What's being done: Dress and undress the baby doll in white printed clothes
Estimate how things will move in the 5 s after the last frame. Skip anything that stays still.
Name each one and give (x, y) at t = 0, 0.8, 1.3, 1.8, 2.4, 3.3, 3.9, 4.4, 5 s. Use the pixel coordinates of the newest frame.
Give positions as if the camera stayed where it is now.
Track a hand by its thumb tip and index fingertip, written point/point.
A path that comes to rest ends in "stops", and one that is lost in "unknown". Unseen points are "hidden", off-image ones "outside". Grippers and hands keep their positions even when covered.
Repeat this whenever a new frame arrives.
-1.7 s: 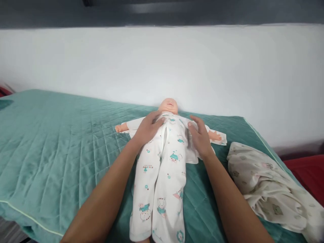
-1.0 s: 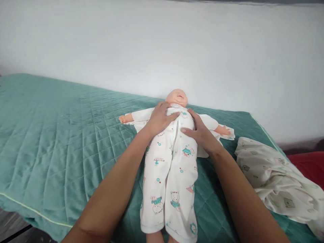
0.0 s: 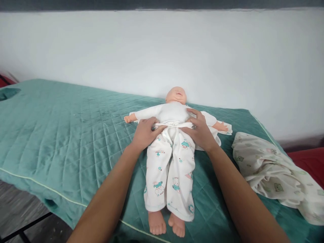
white baby pants with teal print: (171, 165) (170, 172) (169, 172) (170, 168) (172, 157) (172, 162) (169, 166) (166, 168) (166, 170)
left hand: (164, 125)/(158, 127) (153, 136)/(154, 132) (154, 140)/(156, 138) (158, 141)/(157, 139) (159, 130)/(162, 127) (159, 142)/(159, 140) (153, 162)/(153, 157) (162, 176)/(155, 151) (158, 196)/(159, 166)
right hand: (180, 127)/(187, 129) (191, 149)/(191, 153) (187, 145)/(192, 149) (187, 150)/(188, 142) (185, 139)/(194, 144) (185, 156)/(188, 159) (178, 162)/(181, 159) (164, 216)/(174, 175) (168, 197)/(176, 178)

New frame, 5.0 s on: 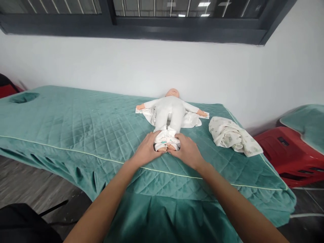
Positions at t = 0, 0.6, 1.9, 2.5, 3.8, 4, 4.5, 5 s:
baby doll: (171, 109) (171, 109) (171, 109) (171, 109) (130, 99) (124, 98) (120, 97) (120, 97)
white baby pants with teal print: (167, 140) (169, 156) (165, 124) (145, 115) (149, 135) (149, 135) (149, 135) (149, 140)
white baby shirt: (189, 120) (189, 120) (189, 120) (189, 120) (189, 120) (189, 120) (189, 120) (177, 120)
left hand: (163, 150)/(162, 131) (154, 161)/(167, 146) (146, 58)/(133, 71) (136, 72)/(137, 79) (121, 96)/(125, 99) (116, 97)/(120, 101) (111, 100)/(112, 104) (151, 128)/(150, 124)
right hand: (169, 147)/(173, 138) (181, 143)/(184, 141) (201, 82)/(208, 97) (144, 102)/(138, 95) (139, 87)/(148, 88) (133, 87)/(142, 87) (149, 95)/(154, 101) (175, 104)/(178, 106)

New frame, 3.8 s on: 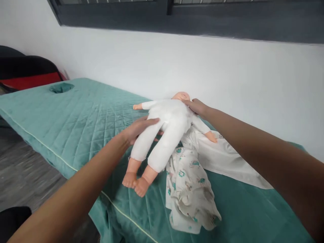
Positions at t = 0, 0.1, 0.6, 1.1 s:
baby doll: (168, 117) (159, 114) (155, 113) (159, 117)
white baby pants with teal print: (190, 188) (190, 188) (190, 188) (190, 198)
white baby shirt: (225, 157) (225, 157) (225, 157) (216, 149)
left hand: (162, 118)/(164, 120) (153, 115)/(155, 120) (143, 115)/(142, 117) (197, 177)/(192, 167)
right hand: (181, 101)/(189, 102) (171, 99)/(180, 99) (189, 113)/(194, 121) (235, 139)/(238, 143)

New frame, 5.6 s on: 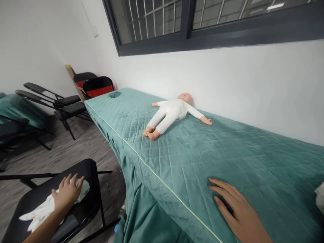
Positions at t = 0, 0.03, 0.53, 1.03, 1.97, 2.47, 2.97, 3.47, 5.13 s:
cream baby shirt with faint print: (320, 196) (320, 196) (320, 196) (320, 196) (320, 196) outside (236, 155) (236, 157) (225, 166)
cream baby pants with faint print: hidden hidden outside outside outside outside (242, 164) (247, 170) (322, 191)
left hand: (86, 172)/(85, 170) (86, 172)/(85, 170) (155, 135)/(151, 130) (160, 133)/(154, 132) (163, 138)/(157, 126) (250, 192)/(249, 174) unknown
right hand: (214, 196)/(208, 187) (214, 195)/(208, 186) (224, 185)/(218, 176) (222, 187)/(213, 180) outside outside (233, 162)/(239, 155) (242, 168)/(241, 166) outside

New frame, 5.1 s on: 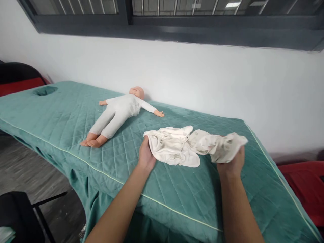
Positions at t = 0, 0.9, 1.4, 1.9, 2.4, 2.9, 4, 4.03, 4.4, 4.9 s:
cream baby shirt with faint print: (171, 146) (172, 147) (174, 148) (183, 157) (182, 146) (198, 149) (178, 158) (178, 158) (181, 150) (185, 142)
cream baby pants with faint print: (218, 145) (270, 185) (276, 192) (278, 194) stops
left hand: (149, 132)/(158, 131) (153, 134)/(158, 133) (155, 135)/(159, 133) (200, 122)/(195, 130) (152, 111)/(160, 106) (151, 108)/(153, 103) (166, 137)/(161, 129) (166, 137)/(162, 128) (168, 131)/(167, 121) (177, 126)/(174, 117)
right hand: (229, 139)/(226, 133) (262, 192)/(258, 178) (286, 195)/(296, 176) (192, 131)/(186, 109) (226, 125)/(207, 119) (273, 136)/(252, 125) (190, 146)/(198, 139) (190, 146)/(198, 139) (194, 139)/(199, 135) (195, 133)/(205, 125)

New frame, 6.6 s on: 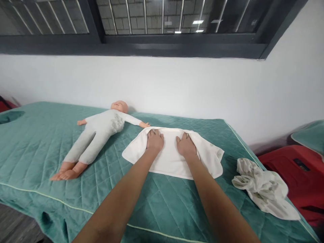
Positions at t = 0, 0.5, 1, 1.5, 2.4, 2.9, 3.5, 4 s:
cream baby shirt with faint print: (171, 153) (172, 150) (171, 150) (169, 150) (177, 149) (180, 150) (182, 148) (182, 148)
left hand: (162, 134)/(157, 129) (162, 132)/(158, 128) (164, 137)/(156, 131) (163, 161)/(161, 151) (134, 144)/(135, 144) (136, 143)/(133, 138) (126, 131)/(130, 132) (122, 132)/(121, 132)
right hand: (179, 136)/(186, 132) (179, 134)/(187, 130) (175, 139)/(184, 134) (170, 166)/(175, 152) (153, 132)/(153, 131) (152, 138)/(155, 134) (161, 138)/(168, 141) (160, 132)/(162, 134)

